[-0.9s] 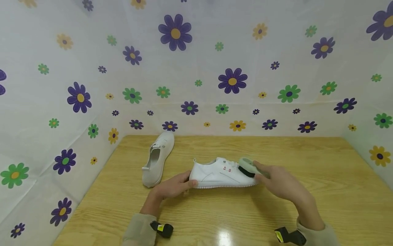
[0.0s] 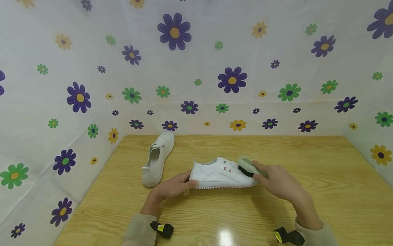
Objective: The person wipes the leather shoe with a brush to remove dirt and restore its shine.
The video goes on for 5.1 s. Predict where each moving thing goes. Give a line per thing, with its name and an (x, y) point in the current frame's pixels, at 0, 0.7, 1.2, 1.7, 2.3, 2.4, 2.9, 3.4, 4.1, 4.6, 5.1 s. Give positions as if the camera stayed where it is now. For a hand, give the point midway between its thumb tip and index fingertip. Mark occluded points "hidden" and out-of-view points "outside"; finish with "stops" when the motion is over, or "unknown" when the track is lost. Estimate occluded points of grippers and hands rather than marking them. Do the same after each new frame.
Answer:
white leather shoe: (222, 175) (223, 176) (225, 177) (228, 182) (231, 185) (231, 185) (231, 183) (234, 178) (237, 176) (236, 179) (236, 180)
pale green shoe brush: (255, 170) (256, 171) (263, 168) (261, 170) (269, 173) (266, 172) (263, 171) (266, 160) (266, 159) (265, 161) (264, 162)
left hand: (193, 172) (193, 174) (193, 174) (194, 181) (195, 183) (196, 184) (198, 182) (201, 180) (203, 176) stops
right hand: (244, 165) (244, 165) (249, 164) (249, 165) (255, 167) (253, 167) (251, 167) (254, 157) (254, 155) (254, 157) (253, 158)

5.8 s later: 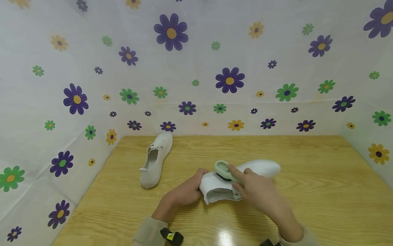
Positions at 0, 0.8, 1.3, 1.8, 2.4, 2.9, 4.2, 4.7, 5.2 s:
pale green shoe brush: (232, 176) (253, 168) (249, 170) (234, 176) (256, 165) (257, 165) (241, 173) (235, 176) (243, 170)
right hand: (222, 172) (239, 166) (238, 167) (227, 171) (244, 163) (245, 162) (232, 168) (228, 171) (232, 168)

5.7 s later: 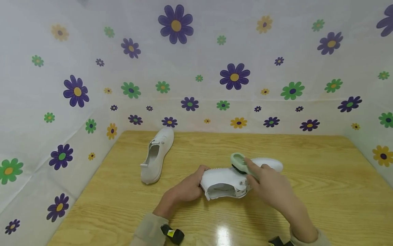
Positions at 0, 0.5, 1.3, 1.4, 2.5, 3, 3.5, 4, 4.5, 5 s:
white leather shoe: (238, 179) (238, 180) (238, 179) (237, 180) (237, 181) (239, 173) (239, 172) (239, 178) (238, 174) (232, 169)
pale green shoe brush: (247, 169) (245, 170) (250, 167) (241, 173) (245, 175) (227, 179) (226, 179) (247, 178) (294, 168) (293, 165)
right hand: (235, 166) (234, 167) (238, 166) (231, 169) (235, 170) (220, 175) (216, 177) (236, 173) (279, 165) (281, 166)

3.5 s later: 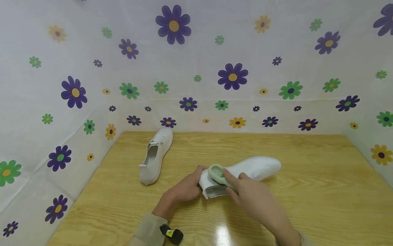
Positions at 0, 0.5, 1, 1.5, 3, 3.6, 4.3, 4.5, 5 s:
white leather shoe: (238, 172) (238, 177) (237, 173) (231, 169) (231, 178) (232, 173) (227, 173) (222, 173) (189, 165)
pale green shoe brush: (224, 179) (245, 178) (293, 168) (291, 164) (282, 182) stops
left hand: (200, 175) (199, 174) (204, 177) (204, 180) (198, 196) (194, 173) (191, 174) (186, 176) (172, 185)
right hand: (215, 177) (234, 173) (277, 164) (279, 166) (273, 179) (275, 176) (245, 170) (239, 166) (197, 154)

